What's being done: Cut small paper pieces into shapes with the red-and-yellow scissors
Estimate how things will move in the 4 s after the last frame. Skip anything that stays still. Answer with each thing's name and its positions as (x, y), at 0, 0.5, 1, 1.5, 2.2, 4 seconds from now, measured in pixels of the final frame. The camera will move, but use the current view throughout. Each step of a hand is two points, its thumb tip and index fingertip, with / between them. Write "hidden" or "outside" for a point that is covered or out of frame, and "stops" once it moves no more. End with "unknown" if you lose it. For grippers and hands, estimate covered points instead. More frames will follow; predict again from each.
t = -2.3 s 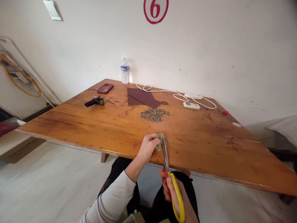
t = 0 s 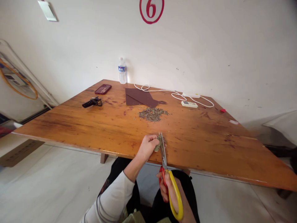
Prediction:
red-and-yellow scissors: (166, 170) (166, 170) (166, 170) (166, 171) (174, 163) (187, 155)
small greenish paper piece: (158, 144) (157, 144) (157, 144) (157, 144) (156, 135) (146, 145)
left hand: (161, 142)/(156, 146) (160, 142)/(163, 144) (160, 143)/(162, 146) (160, 142)/(160, 145) (153, 138)/(156, 141) (142, 140)/(144, 144)
right hand: (166, 172)/(158, 178) (164, 173)/(159, 183) (166, 172)/(159, 179) (166, 172)/(157, 182) (177, 162)/(163, 173) (190, 154)/(174, 164)

